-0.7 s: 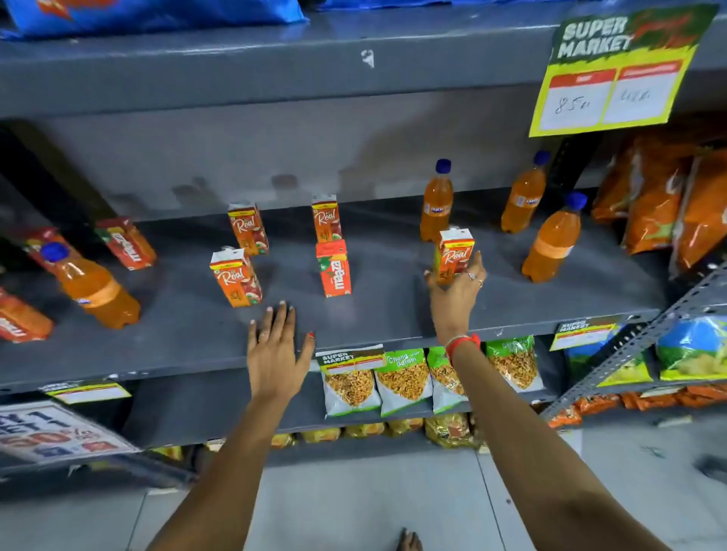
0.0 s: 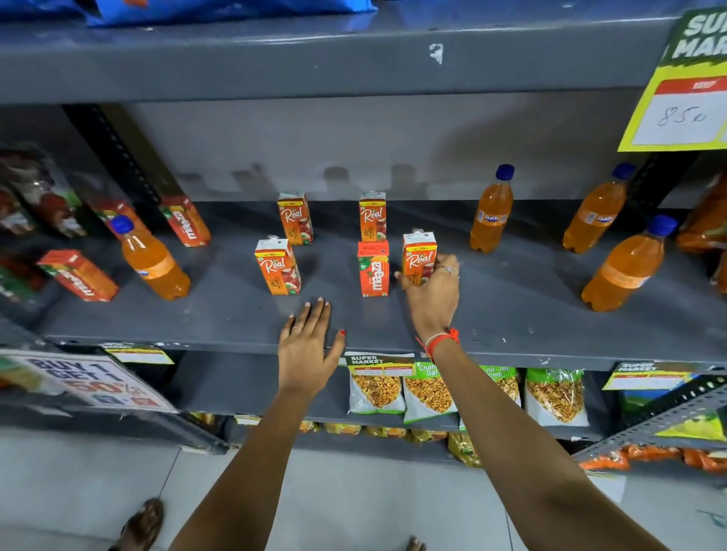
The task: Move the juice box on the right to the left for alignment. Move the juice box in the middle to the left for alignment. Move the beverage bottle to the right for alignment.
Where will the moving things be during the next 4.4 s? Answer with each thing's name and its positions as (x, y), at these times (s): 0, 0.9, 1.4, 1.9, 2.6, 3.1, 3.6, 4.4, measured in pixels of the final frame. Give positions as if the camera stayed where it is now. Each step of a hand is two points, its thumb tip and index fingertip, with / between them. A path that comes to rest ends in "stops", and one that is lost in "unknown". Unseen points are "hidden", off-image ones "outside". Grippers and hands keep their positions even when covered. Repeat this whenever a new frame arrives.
red Maaza juice box: (374, 268) (375, 267) (244, 299) (207, 253) stops
orange Fanta bottle with blue cap: (152, 261) (152, 261) (152, 261) (152, 261) (163, 256) (266, 286) (476, 284) (515, 271)
left hand: (340, 331)/(325, 307) (264, 331)/(247, 311) (166, 325)/(158, 310) (141, 325)/(136, 310) (142, 327)/(135, 309) (219, 334)/(218, 313) (355, 333)/(351, 308) (353, 333)/(348, 315)
right hand: (396, 271)/(428, 261) (355, 279)/(385, 268) (221, 312)/(252, 302) (187, 265)/(214, 257) (134, 276)/(167, 245) (225, 303)/(259, 274) (437, 293)/(484, 277) (441, 275)/(460, 246)

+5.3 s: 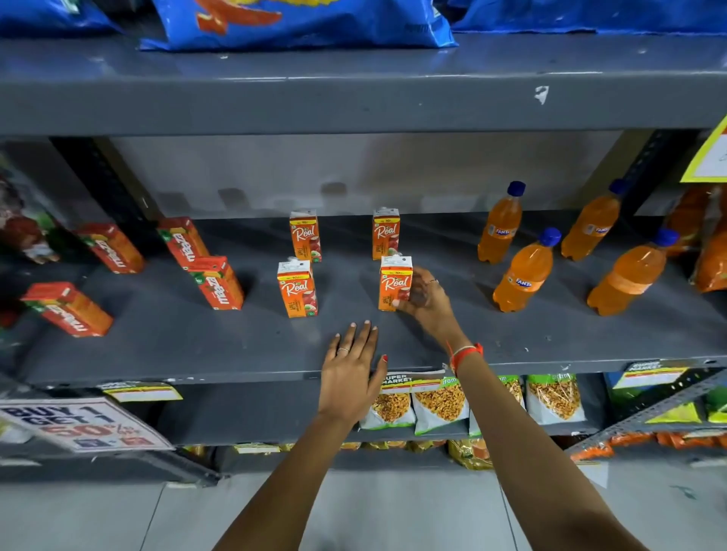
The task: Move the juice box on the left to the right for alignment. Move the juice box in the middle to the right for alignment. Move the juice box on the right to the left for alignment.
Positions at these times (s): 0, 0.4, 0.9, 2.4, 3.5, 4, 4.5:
red Maaza juice box: (216, 283) (216, 283) (218, 281) (164, 299) stops
left hand: (382, 356)/(371, 331) (278, 369)/(272, 345) (160, 369)/(163, 350) (153, 299)/(172, 297) (376, 281)/(383, 278) (374, 284)/(380, 278) (366, 313)/(366, 298)
right hand: (392, 304)/(405, 271) (324, 350)/(323, 320) (207, 305)/(233, 263) (176, 294)/(185, 284) (412, 266)/(389, 269) (411, 269)/(392, 273) (506, 303)/(498, 293)

